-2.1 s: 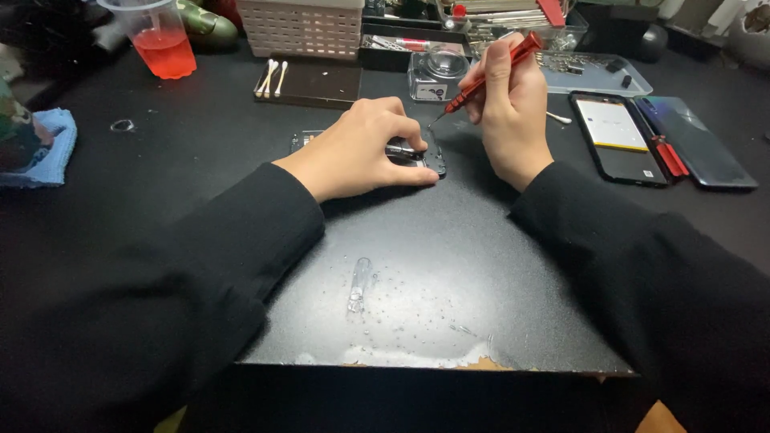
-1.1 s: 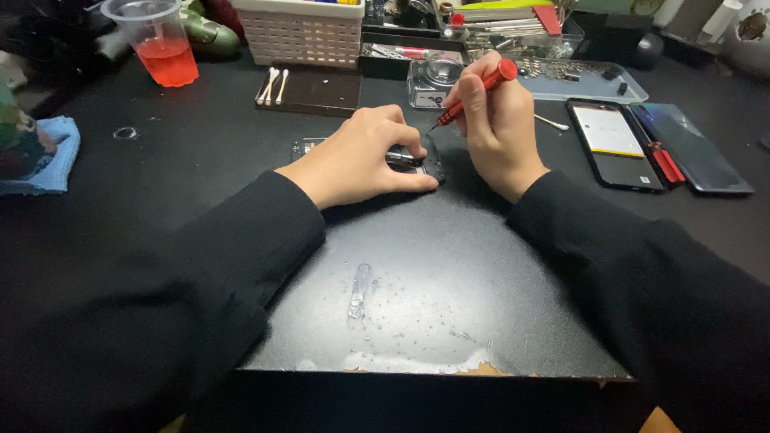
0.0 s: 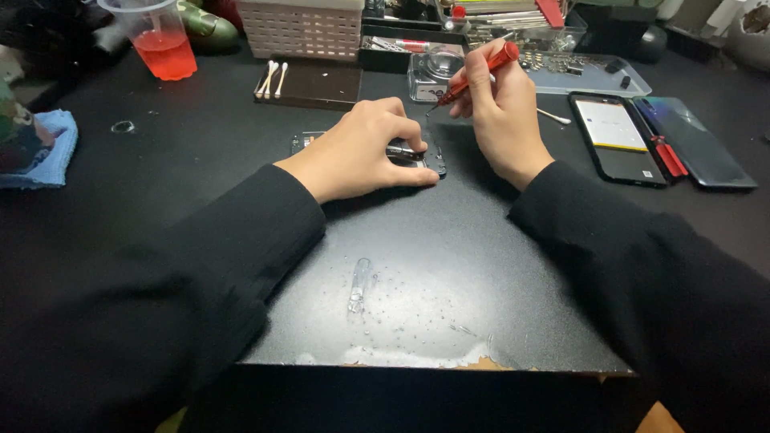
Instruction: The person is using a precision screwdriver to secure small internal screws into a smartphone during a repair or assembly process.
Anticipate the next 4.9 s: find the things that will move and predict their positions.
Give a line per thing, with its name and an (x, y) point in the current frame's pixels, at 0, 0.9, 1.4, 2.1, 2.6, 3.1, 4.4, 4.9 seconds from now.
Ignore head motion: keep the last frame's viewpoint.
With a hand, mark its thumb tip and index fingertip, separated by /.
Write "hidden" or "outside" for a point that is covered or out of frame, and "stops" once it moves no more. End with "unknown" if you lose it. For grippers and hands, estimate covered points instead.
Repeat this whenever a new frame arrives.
red precision screwdriver: (475, 77) (478, 76) (487, 73) (487, 77) (483, 82) (482, 83) (457, 110) (452, 107)
left hand: (436, 181)/(421, 159) (435, 182)/(421, 158) (435, 180)/(421, 159) (437, 180)/(422, 159) (436, 180)/(421, 159) (440, 178)/(425, 132) (435, 182)/(419, 116) (435, 188)/(418, 114)
right hand: (473, 55)/(467, 72) (479, 51)/(473, 69) (489, 48)/(481, 66) (491, 50)/(482, 74) (483, 58)/(474, 79) (481, 60)/(470, 82) (428, 129)/(433, 125) (433, 124)/(437, 127)

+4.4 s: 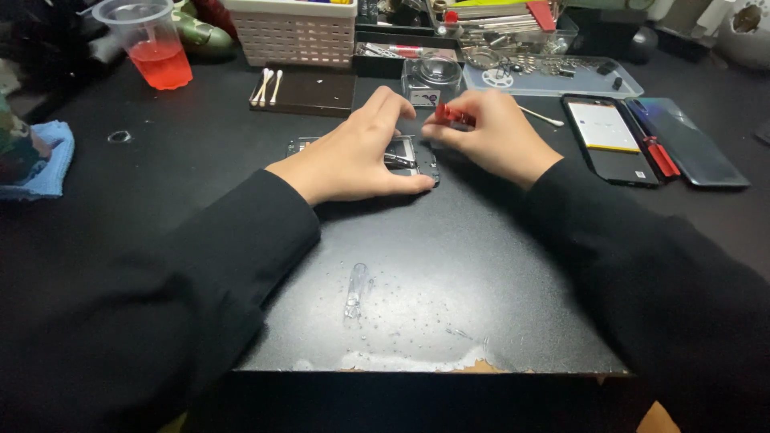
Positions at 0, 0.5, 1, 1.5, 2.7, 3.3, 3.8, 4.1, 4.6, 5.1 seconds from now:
red precision screwdriver: (452, 115) (447, 112) (449, 108) (455, 107) (459, 113) (449, 111) (468, 125) (470, 137) stops
right hand: (424, 134)/(429, 130) (429, 129)/(432, 132) (440, 119)/(441, 120) (434, 118)/(432, 115) (425, 139)/(425, 135) (420, 139)/(424, 133) (436, 141)/(426, 138) stops

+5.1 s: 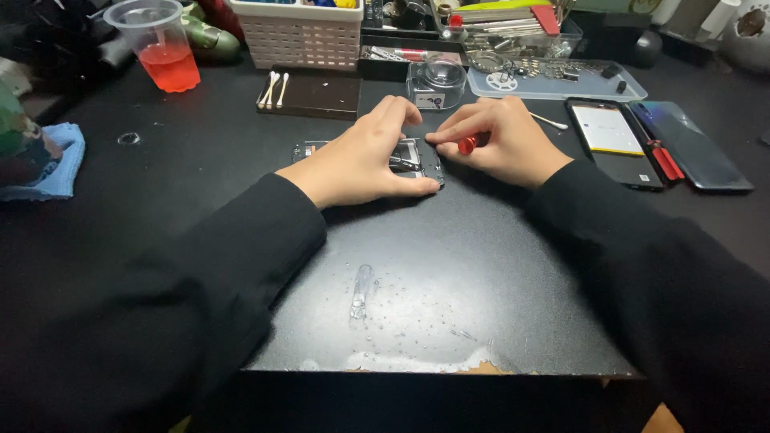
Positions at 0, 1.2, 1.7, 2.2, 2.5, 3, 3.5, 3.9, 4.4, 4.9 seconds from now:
red precision screwdriver: (472, 142) (532, 41) (491, 85) (486, 87) (471, 70) (450, 67) stops
left hand: (437, 191)/(418, 121) (437, 189)/(418, 127) (437, 191)/(418, 151) stops
right hand: (436, 148)/(430, 139) (514, 64)/(490, 29) (513, 47)/(490, 68) (503, 51)/(485, 70) (452, 56)/(479, 22) (435, 66)/(450, 18) (434, 66)/(461, 9) (446, 69)/(463, 10) (435, 62)/(461, 27) (425, 68)/(453, 27)

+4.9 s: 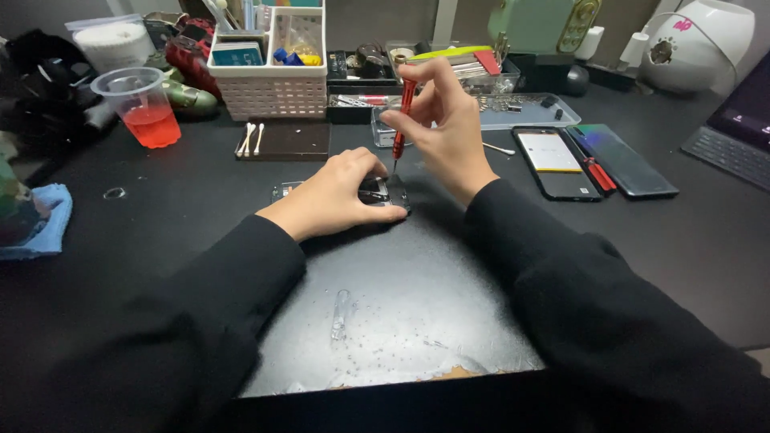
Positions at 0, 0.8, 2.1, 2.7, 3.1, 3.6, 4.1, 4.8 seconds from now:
red precision screwdriver: (403, 115) (403, 114) (401, 115) (444, 79) (403, 90) (408, 91) (393, 103) (407, 88)
disassembled smartphone frame: (361, 196) (366, 195) (369, 193) (371, 195) (373, 196) (375, 195) (386, 197) (381, 192)
right hand: (381, 114)/(400, 81) (388, 116)/(403, 79) (394, 115)/(403, 76) (434, 90)/(430, 86) (401, 117)/(407, 114) (405, 106)/(413, 115) (398, 115)/(404, 108) (400, 106)/(405, 106)

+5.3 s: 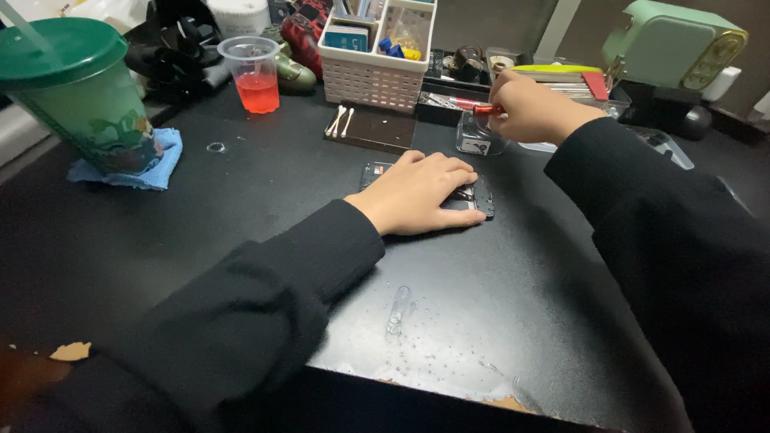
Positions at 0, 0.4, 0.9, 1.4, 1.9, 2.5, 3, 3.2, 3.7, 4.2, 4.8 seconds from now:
red precision screwdriver: (486, 109) (500, 106) (512, 98) (501, 149) (482, 162) (506, 168) (495, 171) (494, 178) (531, 135) (518, 133) (462, 158)
disassembled smartphone frame: (450, 196) (450, 196) (453, 198) (446, 196) (429, 200) (437, 200) (434, 201) (435, 201) (437, 201) (432, 203) (431, 206)
left hand: (482, 219)/(473, 183) (483, 217)/(476, 182) (484, 219)/(476, 183) (484, 228)/(464, 115) (449, 122)/(438, 107) (475, 249)/(461, 185) (473, 242)/(459, 184) (473, 241)/(459, 184) (475, 239)/(460, 185) (467, 239)/(446, 187) (456, 254)/(445, 188)
right hand: (490, 124)/(494, 122) (493, 132)/(502, 126) (497, 117)/(504, 116) (474, 165)/(487, 165) (481, 171)/(478, 162) (488, 177)/(484, 178) (484, 184)/(482, 179) (485, 189)/(483, 186) (524, 149)/(513, 147) (499, 146)/(494, 153) (459, 171)/(457, 168)

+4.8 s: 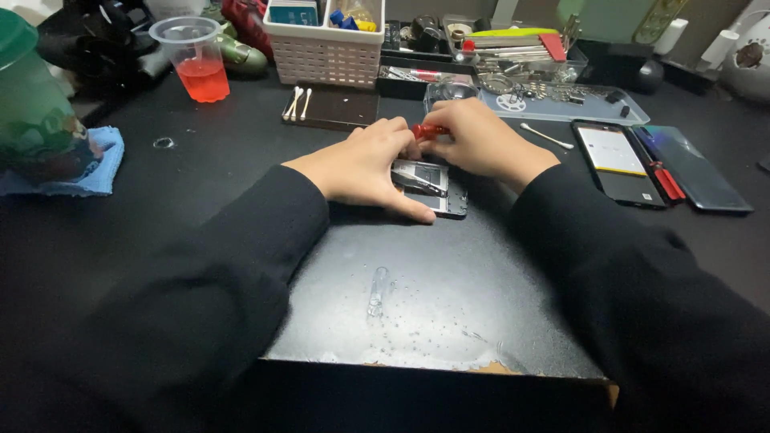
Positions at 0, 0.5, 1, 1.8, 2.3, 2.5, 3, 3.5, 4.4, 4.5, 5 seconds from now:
red precision screwdriver: (430, 131) (463, 122) (437, 135) (462, 119) (461, 132) (462, 132) (470, 137) (517, 81) (499, 92) stops
disassembled smartphone frame: (403, 184) (404, 182) (404, 183) (413, 174) stops
left hand: (433, 229)/(415, 163) (437, 221)/(414, 165) (437, 220)/(414, 166) (455, 204)/(417, 155) stops
right hand: (428, 145)/(426, 142) (456, 134)/(458, 136) (432, 151)/(438, 147) (452, 134)/(457, 140) (452, 145)/(454, 149) (451, 145)/(451, 147) (456, 149)/(455, 148) (510, 62)/(495, 82) (495, 71)/(484, 96) (494, 71)/(484, 96) (487, 77)/(480, 97)

